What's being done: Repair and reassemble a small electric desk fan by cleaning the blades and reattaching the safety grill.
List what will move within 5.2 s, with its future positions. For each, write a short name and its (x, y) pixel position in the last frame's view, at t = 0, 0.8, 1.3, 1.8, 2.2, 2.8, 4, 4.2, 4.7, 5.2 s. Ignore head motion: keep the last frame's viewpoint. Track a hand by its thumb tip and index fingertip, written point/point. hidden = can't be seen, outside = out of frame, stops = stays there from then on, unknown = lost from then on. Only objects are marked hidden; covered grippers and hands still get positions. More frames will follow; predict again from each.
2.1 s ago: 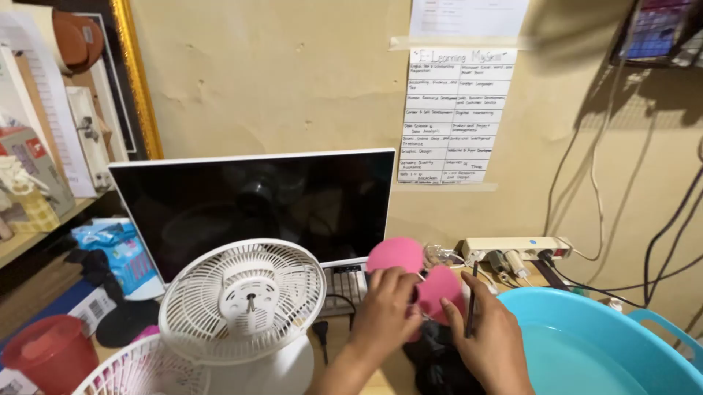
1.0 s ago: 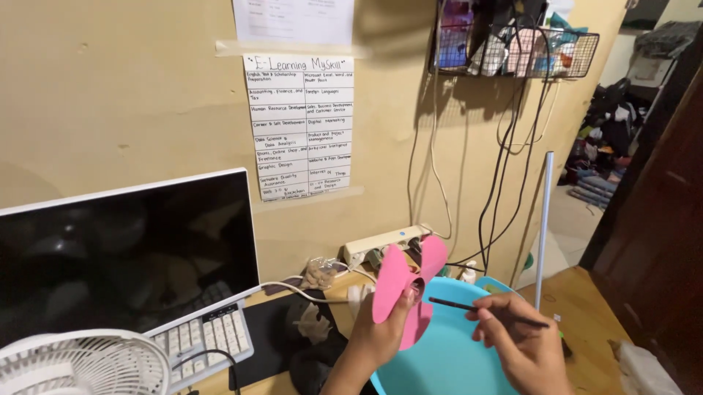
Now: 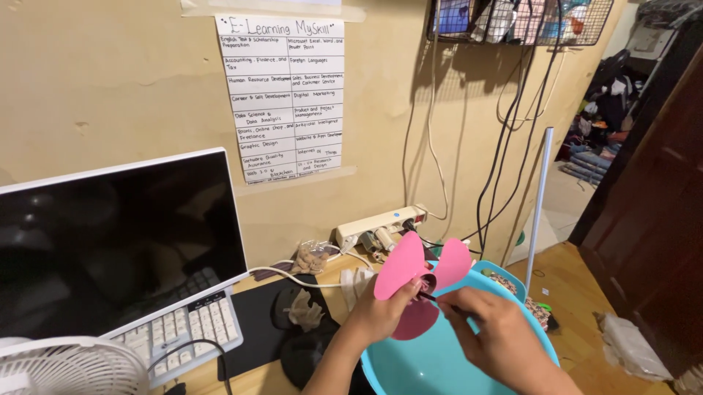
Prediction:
thin black brush: (448, 306) (461, 301) (458, 308) (449, 298) (464, 297) (473, 300) (472, 309) (470, 310) (474, 305) (474, 302)
left hand: (417, 277)/(419, 284) (420, 276)/(425, 276) (422, 276)/(420, 284) (416, 277)/(419, 283) (417, 282)/(423, 283) (421, 278)/(419, 287) (430, 285)/(430, 284) (429, 284)/(428, 285) (427, 280)/(425, 289) (427, 277)/(423, 290)
right hand: (445, 314)/(446, 304) (454, 305)/(453, 298) (447, 307)/(447, 304) (449, 305)/(447, 300) (461, 294)/(456, 296) (471, 297)/(466, 298) (465, 306)/(460, 307) (462, 308)/(459, 309) (470, 301)/(467, 303) (470, 300)/(469, 302)

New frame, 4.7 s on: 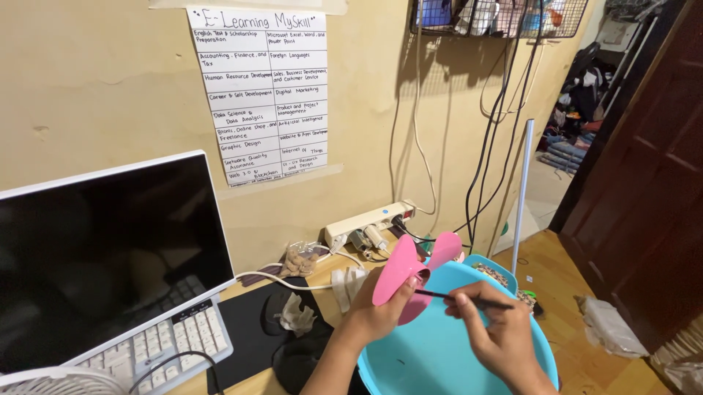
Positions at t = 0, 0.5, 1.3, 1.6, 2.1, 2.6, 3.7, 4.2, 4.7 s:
thin black brush: (462, 300) (462, 296) (454, 306) (446, 305) (451, 307) (453, 307) (442, 312) (446, 307) (450, 312)
left hand: (416, 277)/(414, 287) (416, 274)/(412, 287) (414, 274)/(411, 285) (414, 274)/(411, 283) (402, 269)/(410, 271) (407, 277)/(410, 274) (419, 281)/(413, 291) (415, 279)/(407, 284) (414, 280)/(405, 281)
right hand: (459, 296)/(456, 298) (458, 295)/(457, 297) (448, 303)/(448, 301) (443, 305)/(443, 304) (446, 305)/(443, 300) (446, 303)/(445, 299) (439, 313)/(439, 309) (440, 306)/(443, 305) (444, 313)/(444, 310)

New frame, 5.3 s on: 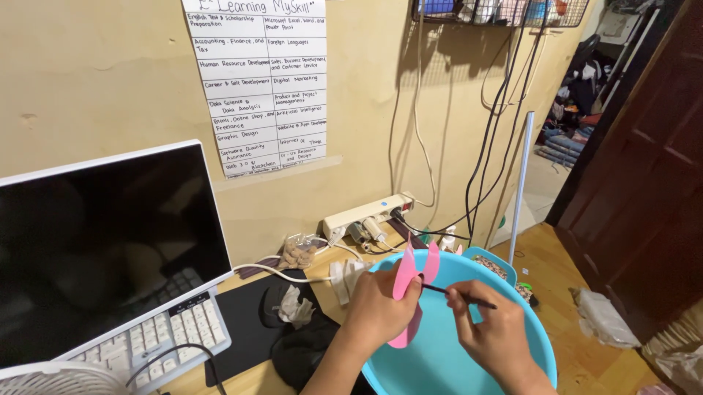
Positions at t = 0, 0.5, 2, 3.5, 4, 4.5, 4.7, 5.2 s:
thin black brush: (457, 296) (453, 303) (458, 308) (468, 306) (461, 310) (447, 311) (454, 312) (445, 312)
right hand: (452, 292)/(452, 293) (446, 303)/(447, 299) (453, 306)/(450, 306) (459, 300)/(455, 303) (456, 308)/(449, 311) (441, 312)/(439, 305) (451, 312)/(450, 310) (441, 311)/(444, 309)

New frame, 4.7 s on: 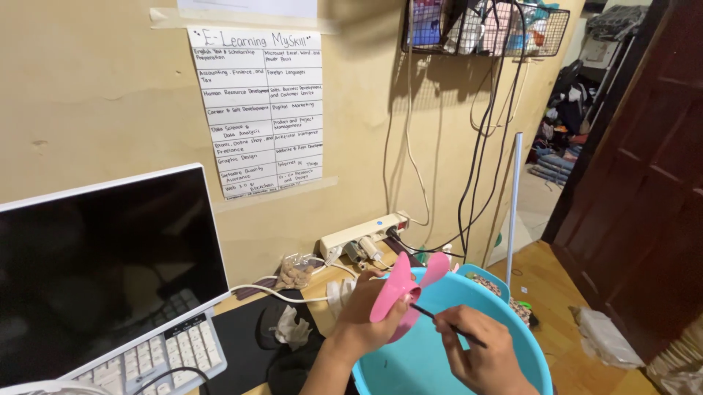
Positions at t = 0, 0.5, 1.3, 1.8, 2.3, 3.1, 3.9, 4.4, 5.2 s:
thin black brush: (448, 325) (440, 325) (450, 318) (451, 318) (443, 320) (444, 315) (436, 315) (455, 314) (442, 316)
left hand: (408, 296)/(410, 299) (411, 296)/(407, 306) (399, 286)/(401, 288) (397, 285)/(399, 276) (404, 288)/(404, 293) (404, 290)/(407, 297) (403, 291)/(401, 296) (398, 285)/(394, 296) (401, 287)/(403, 286)
right hand: (445, 325)/(444, 322) (435, 325)/(438, 322) (447, 314)/(446, 314) (447, 313)/(445, 314) (441, 321)/(440, 319) (433, 314)/(434, 311) (430, 318)/(433, 314) (452, 311)/(451, 312) (438, 317)/(437, 314)

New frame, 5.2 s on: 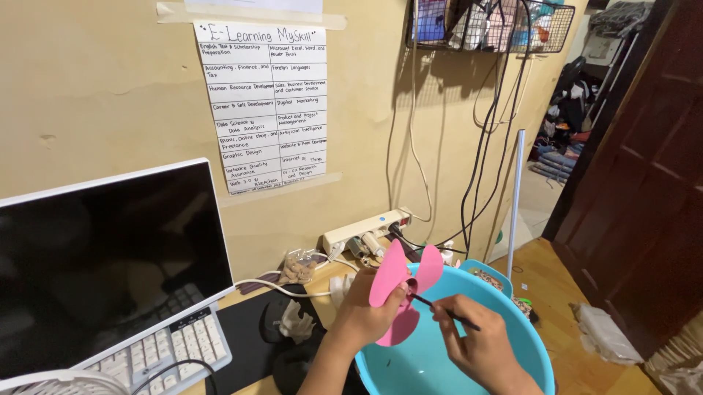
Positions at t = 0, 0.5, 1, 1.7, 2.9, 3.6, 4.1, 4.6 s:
pink three-bladed fan propeller: (406, 287) (402, 284) (402, 281) (407, 284) (438, 281) (401, 287) (407, 301) (414, 308)
thin black brush: (445, 312) (451, 314) (448, 316) (453, 310) (503, 271) (482, 312) (452, 324) (454, 326)
left hand: (404, 282)/(406, 282) (395, 280)/(396, 274) (396, 280)/(398, 270) (401, 289)/(405, 277) (375, 271)/(392, 252) (395, 280)/(403, 272) (400, 289)/(408, 286) (405, 293)/(421, 294)
right hand: (441, 313)/(440, 310) (449, 309)/(445, 311) (444, 315)/(438, 315) (454, 307)/(445, 313) (484, 266)/(474, 254) (490, 312)/(464, 296) (441, 324)/(440, 318) (443, 325)/(441, 319)

